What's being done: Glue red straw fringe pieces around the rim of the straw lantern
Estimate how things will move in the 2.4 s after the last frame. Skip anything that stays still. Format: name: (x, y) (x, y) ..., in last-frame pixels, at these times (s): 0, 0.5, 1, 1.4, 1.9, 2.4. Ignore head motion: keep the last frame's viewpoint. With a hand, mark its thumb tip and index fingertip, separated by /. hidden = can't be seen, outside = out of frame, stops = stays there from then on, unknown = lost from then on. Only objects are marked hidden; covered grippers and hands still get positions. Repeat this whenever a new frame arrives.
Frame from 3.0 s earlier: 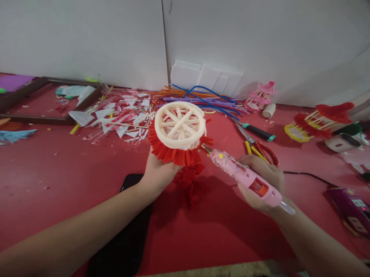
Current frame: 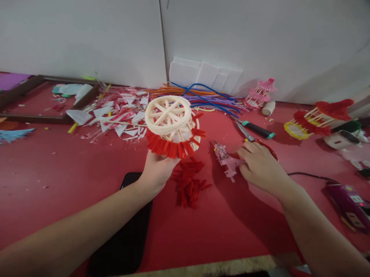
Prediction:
cream straw lantern with red fringe: (172, 129) (182, 132) (184, 134) (190, 135) (199, 133) (201, 135)
pink hot glue gun: (227, 161) (235, 160) stops
left hand: (189, 150)/(179, 131) (197, 157)/(188, 135) (201, 159)/(192, 134) (190, 157)/(192, 143) (210, 168)/(210, 147) (219, 163)/(210, 132)
right hand: (245, 163)/(236, 157) (207, 186)/(203, 185) (214, 184)/(205, 185) (217, 187)/(205, 190) (221, 186)/(210, 185) (234, 185)/(228, 178)

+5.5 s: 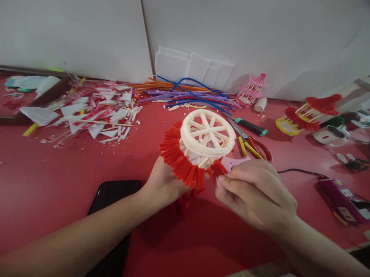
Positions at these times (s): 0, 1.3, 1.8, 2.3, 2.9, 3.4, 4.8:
cream straw lantern with red fringe: (199, 148) (177, 131) (181, 133) (192, 143) (192, 142) hidden hidden
red straw fringe piece: hidden hidden (204, 183) (216, 165) (213, 165) (214, 168) hidden
left hand: (192, 136)/(211, 134) (198, 155)/(192, 155) (197, 153)/(194, 139) (180, 136)/(197, 131) (210, 168)/(200, 137) unknown
right hand: (220, 179)/(223, 186) (207, 189)/(196, 193) (213, 183)/(207, 184) (226, 174)/(225, 173) (219, 180)/(215, 177) (219, 180)/(218, 179) (209, 194)/(209, 191)

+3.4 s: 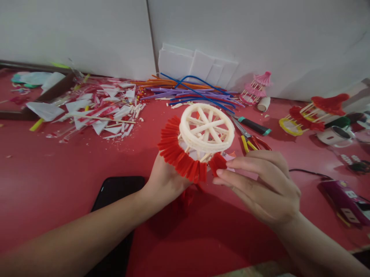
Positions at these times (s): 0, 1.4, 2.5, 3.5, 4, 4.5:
red straw fringe piece: hidden hidden (219, 172) (214, 169) (213, 168) (210, 171)
right hand: (222, 178)/(222, 176) (211, 191)/(211, 188) (239, 198)/(231, 195) (228, 184)/(220, 186) (225, 183)/(219, 185) (225, 190)/(219, 185)

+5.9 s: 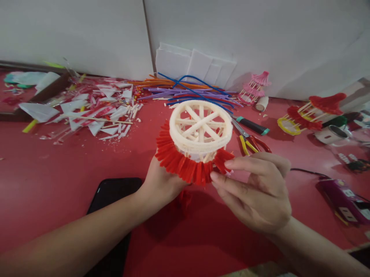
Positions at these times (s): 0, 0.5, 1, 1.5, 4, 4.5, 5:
cream straw lantern with red fringe: (197, 141) (199, 142) (198, 142) (195, 139) (175, 128) (171, 124) (165, 121)
pink hot glue gun: (230, 170) (230, 170) (230, 170) (230, 170) (258, 177) (253, 179) (221, 161)
left hand: (211, 171)/(209, 148) (214, 172)/(212, 147) (211, 172)/(210, 151) (211, 166)/(204, 143) (191, 154)/(183, 148) (192, 153)/(185, 135) (190, 146)/(177, 130)
right hand: (219, 177)/(216, 179) (215, 171)/(215, 177) (216, 190)/(212, 176) (232, 197)/(221, 188) (248, 174)/(249, 174) (243, 174)/(242, 165) (236, 166)/(225, 155)

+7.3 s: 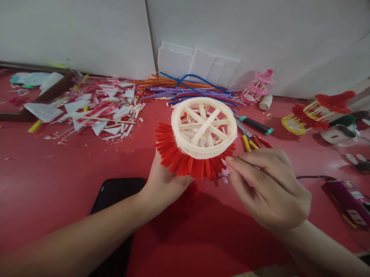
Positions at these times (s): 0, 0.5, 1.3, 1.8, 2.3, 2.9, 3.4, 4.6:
cream straw lantern with red fringe: (199, 138) (198, 137) (197, 134) (202, 138) (205, 139) (206, 144) (205, 145) (200, 133)
right hand: (233, 168)/(228, 162) (231, 168)/(225, 162) (236, 168)/(234, 164) (235, 169)/(231, 171) (237, 182)/(232, 171) (242, 194)/(229, 168) (244, 191)/(234, 167) (239, 158)/(234, 143)

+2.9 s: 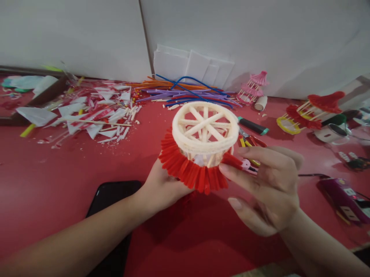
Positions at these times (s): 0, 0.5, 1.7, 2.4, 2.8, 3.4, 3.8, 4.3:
cream straw lantern with red fringe: (202, 145) (201, 147) (196, 135) (182, 123) (181, 126) (185, 128) (187, 130) (189, 131)
pink hot glue gun: (244, 165) (244, 165) (244, 165) (253, 167) (257, 168) (253, 167) (253, 168) (252, 170)
left hand: (216, 185)/(214, 146) (216, 184)/(216, 147) (209, 168)/(208, 140) (193, 148)/(174, 121) (185, 153)/(166, 132) (185, 155)/(170, 126) (185, 155)/(172, 130) (186, 154)/(171, 129)
right hand: (237, 194)/(224, 169) (240, 192)/(229, 168) (235, 159)/(230, 145) unknown

